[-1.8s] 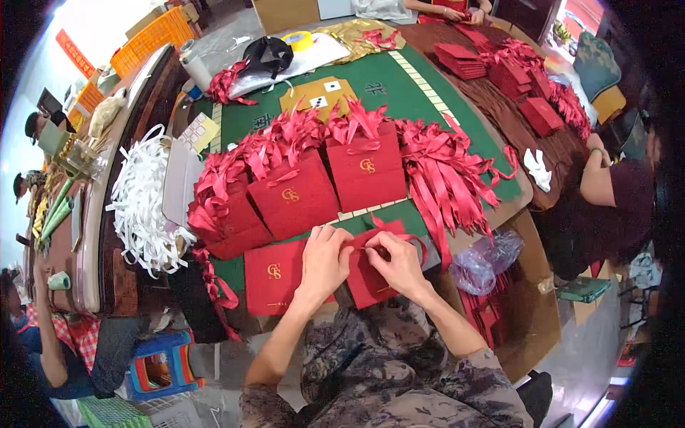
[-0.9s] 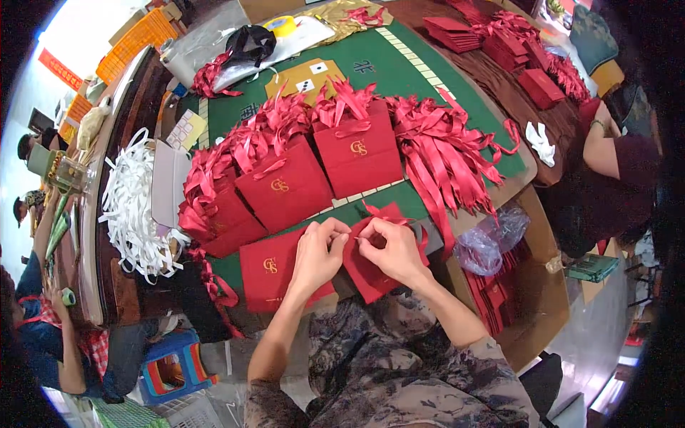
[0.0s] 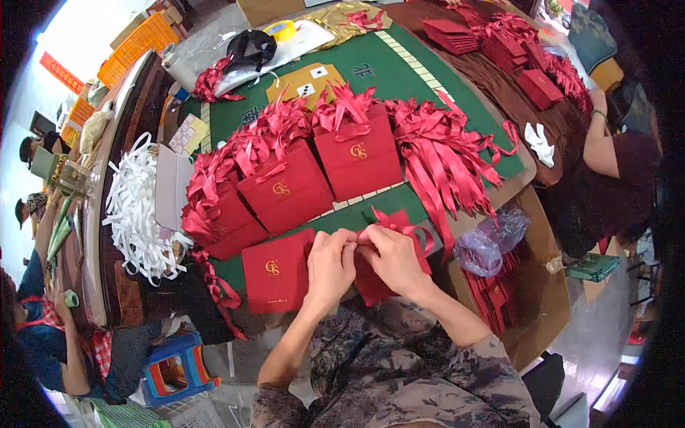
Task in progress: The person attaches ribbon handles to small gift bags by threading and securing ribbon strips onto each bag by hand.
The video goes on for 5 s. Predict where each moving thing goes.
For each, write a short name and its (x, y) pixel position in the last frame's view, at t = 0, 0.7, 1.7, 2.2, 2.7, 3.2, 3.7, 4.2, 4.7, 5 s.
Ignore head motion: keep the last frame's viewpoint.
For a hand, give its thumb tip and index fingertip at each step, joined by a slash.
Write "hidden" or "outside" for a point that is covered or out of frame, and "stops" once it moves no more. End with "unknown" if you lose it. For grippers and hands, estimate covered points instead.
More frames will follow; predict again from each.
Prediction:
red gift bag with gold logo: (387, 260) (389, 267) (379, 261) (376, 258) (375, 258) (383, 240) (384, 260) (357, 251) (372, 250) (362, 246)
red satin ribbon strip: (417, 231) (407, 280) (379, 250) (381, 253) (390, 242) (393, 226) (393, 190) (362, 195) (367, 195) (345, 195)
left hand: (351, 243)/(352, 239) (365, 256)/(368, 249) (355, 216)/(350, 209) (371, 209)/(365, 207) (373, 214)/(367, 211) (374, 249)/(362, 209) (371, 275)/(357, 245) (369, 278)/(346, 242) (384, 283)/(383, 248) (382, 276)/(375, 244)
right hand: (360, 248)/(367, 239) (373, 245)/(372, 242) (374, 215)/(384, 213) (381, 203)/(384, 202) (380, 208)/(378, 205) (407, 182)/(403, 183) (399, 157)/(395, 161) (347, 220)/(360, 196) (423, 223)/(423, 211) (445, 259)/(457, 253)

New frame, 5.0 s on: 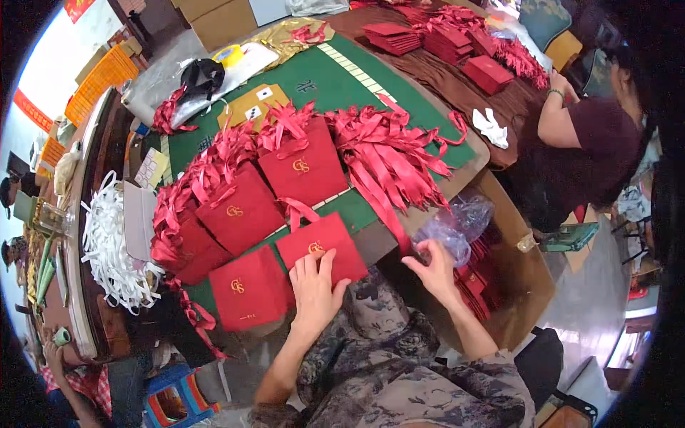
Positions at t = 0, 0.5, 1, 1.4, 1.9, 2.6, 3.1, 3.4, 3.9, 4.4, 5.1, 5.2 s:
red gift bag with gold logo: (321, 255) (321, 255) (321, 255) (323, 259) (332, 263) (333, 264) (331, 269) (330, 270) (335, 268) (329, 262) (321, 260) (321, 260)
red satin ribbon strip: (296, 209) (298, 208) (298, 208) (298, 209) (298, 211) (307, 221) (320, 226) (322, 228) (315, 223) (298, 213) stops
red satin ribbon strip: (394, 225) (393, 241) (366, 225) (364, 216) (363, 202) (357, 202) (357, 194) (357, 192) (354, 232) (388, 240) (346, 234) (346, 235)
left hand: (345, 282)/(332, 251) (377, 284)/(370, 267) (340, 272)/(339, 258) (326, 250)/(316, 233) (323, 247)/(314, 227) (324, 248)/(320, 234) (337, 254)/(341, 246) (340, 257)/(345, 246) (341, 250)/(333, 244) (320, 232)/(307, 227) (363, 251)/(360, 235) (361, 250)/(358, 236)
right hand: (408, 257)/(420, 249) (387, 266)/(392, 269) (353, 264)/(358, 247) (352, 247)/(353, 240) (338, 234)/(343, 230) (339, 244)/(342, 238) (350, 237)/(354, 230) (349, 246)/(350, 242) (337, 213)/(341, 209) (409, 260)/(416, 262) (369, 252)/(367, 242) (369, 251)/(367, 241)

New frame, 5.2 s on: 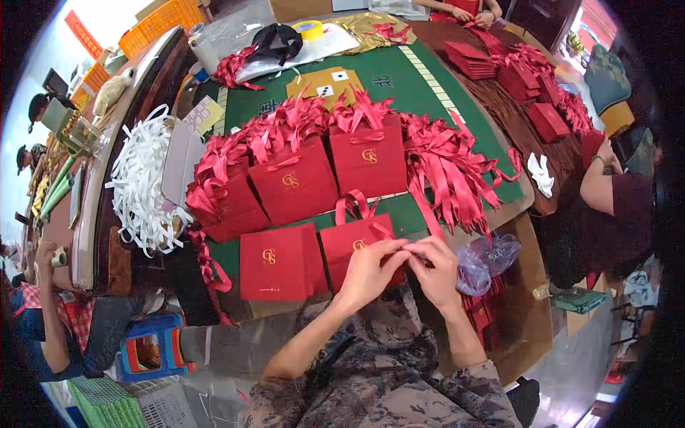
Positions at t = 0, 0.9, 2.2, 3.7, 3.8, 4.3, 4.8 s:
red gift bag with gold logo: (361, 253) (361, 256) (373, 266) (382, 263) (381, 263) (385, 272) (379, 271)
red satin ribbon strip: (351, 201) (349, 201) (358, 214) (362, 215) stops
red satin ribbon strip: (387, 234) (380, 227) (404, 237) (405, 236) (406, 235) (382, 260) (387, 262)
left hand: (403, 253)/(403, 239) (337, 238)/(335, 222) (352, 243)/(347, 238) (345, 248)/(346, 246) (346, 250)/(347, 246) (358, 253)/(357, 248) (349, 251)/(358, 249)
right hand: (409, 256)/(411, 246) (383, 235)/(382, 233) (357, 254)/(367, 248) (360, 253)/(367, 250) (360, 254)/(368, 250) (366, 241)/(371, 238) (364, 238)/(368, 239)

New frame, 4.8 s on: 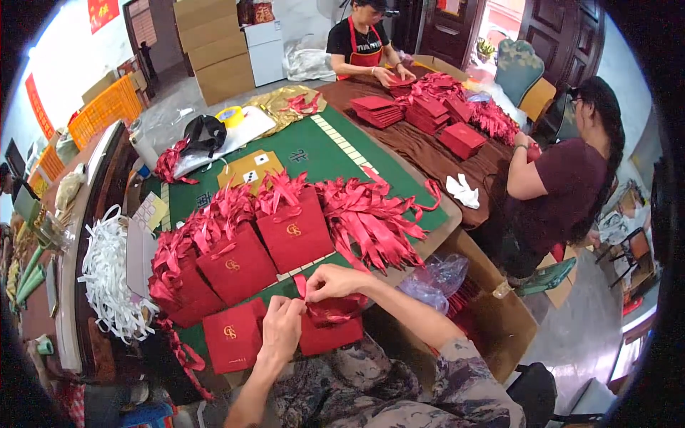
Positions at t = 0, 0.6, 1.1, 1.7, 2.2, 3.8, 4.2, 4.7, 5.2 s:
red gift bag with gold logo: (330, 324) (329, 323) (331, 326) (332, 321) (327, 304) (299, 238) stops
red gift bag with gold logo: (232, 337) (232, 337) (232, 337) (232, 337) (232, 337) (236, 339) (238, 338) (288, 331) (317, 321)
red satin ribbon strip: (301, 284) (300, 280) (304, 279) (299, 277) (325, 267) (288, 201) hidden hidden hidden
red satin ribbon strip: (334, 315) (327, 311) (329, 315) (324, 316) (337, 299) (288, 220) stops
left hand: (296, 313)/(302, 310) (294, 307)/(294, 304) (308, 291)/(298, 282) (312, 287)/(308, 283) (320, 308)/(297, 282) (226, 337)/(204, 326) (236, 339)/(203, 328) (281, 342)/(252, 322) (315, 330)/(290, 307)
right hand: (308, 300)/(312, 300) (306, 272)/(309, 274) (320, 281)/(330, 275) (316, 281)/(312, 277) (334, 258)/(331, 257) (321, 228)/(326, 215) (284, 327)/(286, 311) (324, 321)/(327, 303) (372, 296)/(379, 295)

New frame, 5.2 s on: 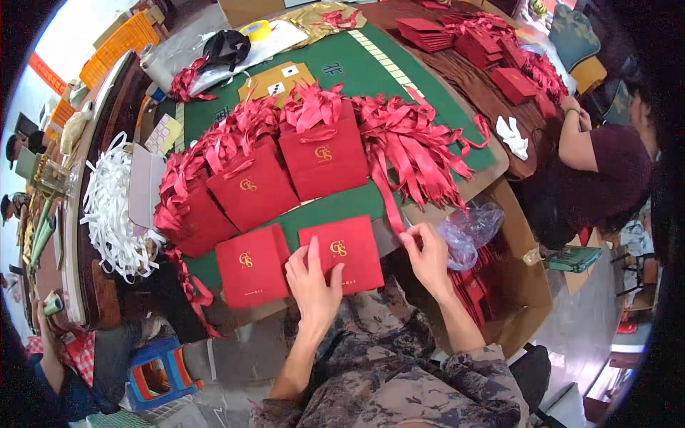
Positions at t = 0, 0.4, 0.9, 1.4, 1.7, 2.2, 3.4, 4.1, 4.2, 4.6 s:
red gift bag with gold logo: (340, 257) (340, 259) (342, 259) (342, 259) (342, 259) (342, 259) (349, 263) (351, 264) (352, 264) (346, 272)
red satin ribbon strip: (392, 212) (389, 216) (383, 210) (367, 218) (368, 203) (370, 204) (381, 206) (379, 210) stops
left hand: (336, 266)/(312, 237) (374, 249)/(366, 225) (360, 232)/(353, 227) (344, 221)/(337, 221) (341, 222)/(334, 220) (347, 213)/(340, 212) (350, 240)/(346, 234) (348, 248)/(350, 242) (348, 249)/(350, 243) (363, 259)/(363, 253)
right hand: (405, 234)/(413, 234) (389, 196)/(387, 203) (395, 194)/(401, 195) (374, 247)/(388, 238) (390, 233)/(400, 229) (365, 231)/(367, 225) (364, 241)/(368, 234) (360, 248)/(367, 239) (360, 250)/(366, 239) (375, 247)/(378, 243)

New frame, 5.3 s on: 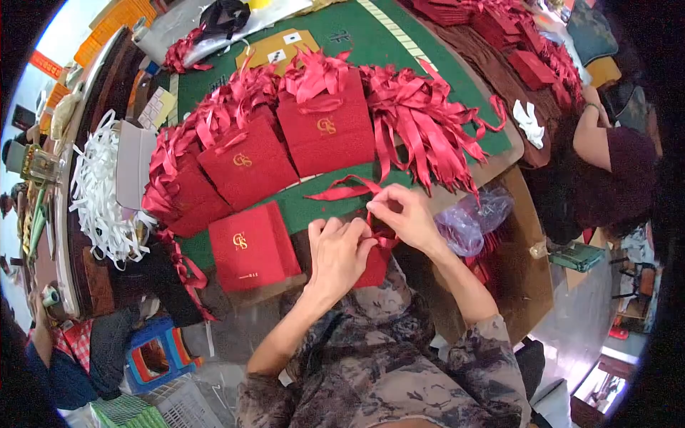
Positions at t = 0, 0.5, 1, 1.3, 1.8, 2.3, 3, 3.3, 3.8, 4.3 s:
red gift bag with gold logo: (353, 257) (347, 256) (354, 245) (346, 239) (346, 239) (347, 243) (356, 246) (366, 239) (363, 252) (358, 255)
red satin ribbon strip: (379, 230) (373, 217) (385, 212) (397, 219) (392, 228) (386, 211) (389, 208) (394, 207) (415, 215) (403, 250)
left hand: (373, 241)/(366, 238) (358, 224)/(345, 218) (347, 220)/(336, 209) (359, 262)/(347, 253) (345, 263)/(345, 256) (310, 239)/(307, 221) (320, 233)/(322, 225) (323, 232)/(323, 226) (336, 237)/(338, 229) (347, 243)/(349, 236)
right hand: (372, 203)/(379, 204) (382, 162)/(386, 162) (388, 234)/(390, 224) (362, 254)/(363, 239) (354, 272)/(353, 250) (352, 245)/(352, 237) (339, 234)/(345, 228) (339, 235)/(343, 230) (352, 237)/(358, 226) (359, 228)/(358, 228)

